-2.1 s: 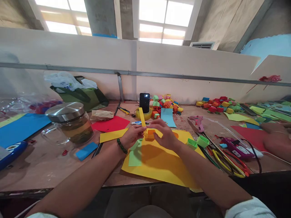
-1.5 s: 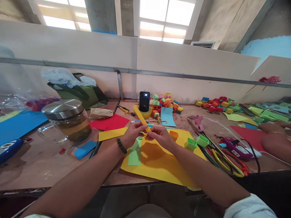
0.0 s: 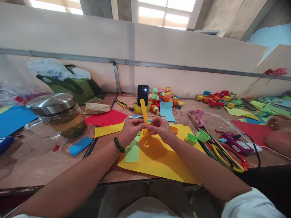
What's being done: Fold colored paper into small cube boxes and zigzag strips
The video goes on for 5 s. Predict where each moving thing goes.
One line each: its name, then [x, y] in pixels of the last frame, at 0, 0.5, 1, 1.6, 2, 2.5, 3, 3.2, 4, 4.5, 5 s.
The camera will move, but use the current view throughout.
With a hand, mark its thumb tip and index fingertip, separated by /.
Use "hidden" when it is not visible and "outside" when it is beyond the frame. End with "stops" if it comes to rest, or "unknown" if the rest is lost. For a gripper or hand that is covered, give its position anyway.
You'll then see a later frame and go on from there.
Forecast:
narrow yellow paper strip (zigzag): [145, 113] [149, 111] [152, 112] [155, 119] [156, 120] [150, 137] [159, 119] [159, 121] [148, 138] [148, 129] [149, 124]
left hand: [150, 125]/[148, 125] [150, 123]/[147, 125] [150, 124]/[147, 126] [154, 131]/[153, 136] [153, 130]/[150, 137] [147, 124]/[148, 128] [153, 126]/[150, 133] [152, 127]/[150, 133] [148, 125]/[144, 131] [152, 125]/[150, 134] [144, 118]/[149, 118]
right hand: [146, 127]/[153, 123] [148, 125]/[154, 122] [151, 121]/[155, 121] [147, 129]/[151, 129] [148, 127]/[149, 129] [150, 129]/[144, 129] [150, 123]/[150, 127] [150, 124]/[150, 125] [148, 132]/[144, 132] [150, 124]/[152, 129] [154, 118]/[158, 122]

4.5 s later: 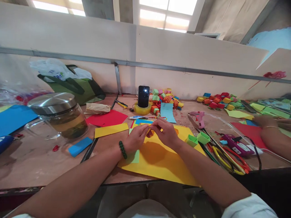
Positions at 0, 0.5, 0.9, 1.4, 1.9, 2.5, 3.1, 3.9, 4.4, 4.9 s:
narrow yellow paper strip (zigzag): [149, 130] [150, 125] [142, 116] [160, 126] [151, 129] [151, 127] [151, 127] [155, 128] [155, 132] [151, 132]
left hand: [153, 126]/[151, 135] [145, 118]/[150, 119] [151, 123]/[149, 133] [149, 131]/[147, 138] [147, 128]/[146, 138] [148, 130]/[148, 134] [154, 132]/[153, 138] [146, 130]/[151, 132] [147, 129]/[146, 136] [149, 126]/[151, 128]
right hand: [151, 124]/[153, 130] [155, 119]/[159, 123] [149, 125]/[150, 127] [150, 130]/[153, 130] [154, 132]/[148, 133] [151, 127]/[150, 127] [151, 125]/[156, 130] [150, 129]/[150, 128] [154, 129]/[150, 131] [152, 131]/[146, 130]

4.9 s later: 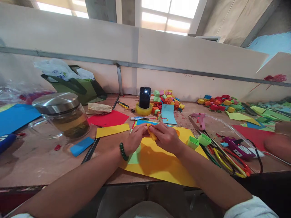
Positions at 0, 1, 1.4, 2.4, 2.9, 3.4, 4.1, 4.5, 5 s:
narrow yellow paper strip (zigzag): [152, 133] [150, 122] [149, 123] [154, 127] [151, 128] [148, 127] [152, 129] [152, 128] [148, 126]
left hand: [150, 127]/[152, 129] [156, 128]/[153, 120] [148, 129]/[149, 133] [149, 130]/[152, 134] [148, 130]/[148, 136] [149, 125]/[152, 129] [156, 130]/[155, 134] [157, 130]/[154, 134] [148, 129]/[149, 135]
right hand: [154, 131]/[147, 131] [157, 119]/[158, 123] [148, 130]/[150, 127] [151, 128]/[152, 130] [151, 130]/[151, 131] [150, 134]/[145, 134] [153, 127]/[152, 131] [151, 126]/[154, 129] [147, 130]/[149, 128]

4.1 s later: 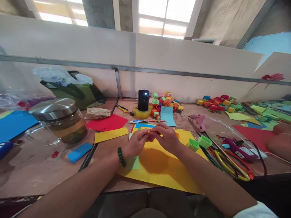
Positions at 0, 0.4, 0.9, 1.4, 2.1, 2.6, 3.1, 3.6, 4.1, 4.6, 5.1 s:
left hand: [155, 134]/[154, 137] [156, 134]/[153, 138] [147, 133]/[148, 139] [148, 135]/[150, 141] [147, 133]/[147, 140] [149, 137]/[148, 143] [154, 133]/[153, 133] [150, 133]/[148, 141] [149, 135]/[146, 143] [148, 130]/[148, 138] [153, 135]/[153, 138]
right hand: [152, 131]/[151, 134] [150, 130]/[153, 133] [146, 134]/[148, 132] [151, 132]/[150, 135] [151, 138]/[145, 138] [150, 133]/[150, 136] [150, 133]/[154, 135] [149, 133]/[151, 132] [151, 133]/[152, 136] [151, 136]/[147, 136] [152, 130]/[155, 135]

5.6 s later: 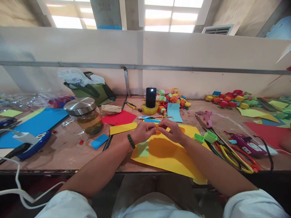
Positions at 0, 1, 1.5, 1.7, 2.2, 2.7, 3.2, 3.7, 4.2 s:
narrow yellow paper strip (zigzag): [157, 128] [137, 135] [127, 139] stops
light green paper rectangle: [143, 149] [143, 145] [171, 149] [199, 145] [177, 151] [178, 147] [178, 147] [181, 147] [181, 150]
yellow paper rectangle: [123, 128] [129, 127] [123, 123] [120, 121] [161, 147] [158, 152] [160, 145] [161, 141] [161, 142]
left hand: [159, 128]/[156, 134] [132, 133]/[125, 134] unknown
right hand: [158, 128]/[159, 130] [148, 158]/[146, 163] [188, 149]/[183, 158] [214, 146]/[213, 153] [195, 151]/[191, 152] [195, 147]/[186, 143] [185, 148]/[181, 145] [184, 148]/[182, 149] [184, 152]/[182, 150]

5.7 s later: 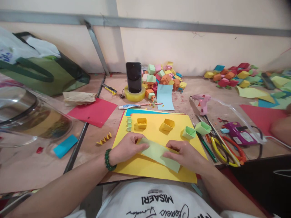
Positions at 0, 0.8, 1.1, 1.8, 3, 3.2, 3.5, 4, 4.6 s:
light green paper rectangle: [158, 153] [159, 145] [159, 146] [158, 146] [159, 144] [160, 145] [161, 144] hidden hidden
yellow paper rectangle: [150, 140] hidden hidden hidden hidden hidden [160, 141] [161, 147] [159, 148]
left hand: [150, 146]/[147, 149] [148, 139]/[144, 128] [147, 139]/[144, 126] [146, 139]/[143, 127] [145, 139]/[143, 129] [145, 139]/[143, 135] [143, 138]/[143, 142] [143, 147]/[145, 154] [142, 150]/[143, 156]
right hand: [163, 152]/[169, 156] [170, 148]/[170, 140] [169, 148]/[170, 141] [171, 147]/[171, 138] [175, 144]/[175, 136] [174, 143]/[174, 138] [179, 145]/[179, 146] [183, 153]/[176, 156] [182, 154]/[177, 157]

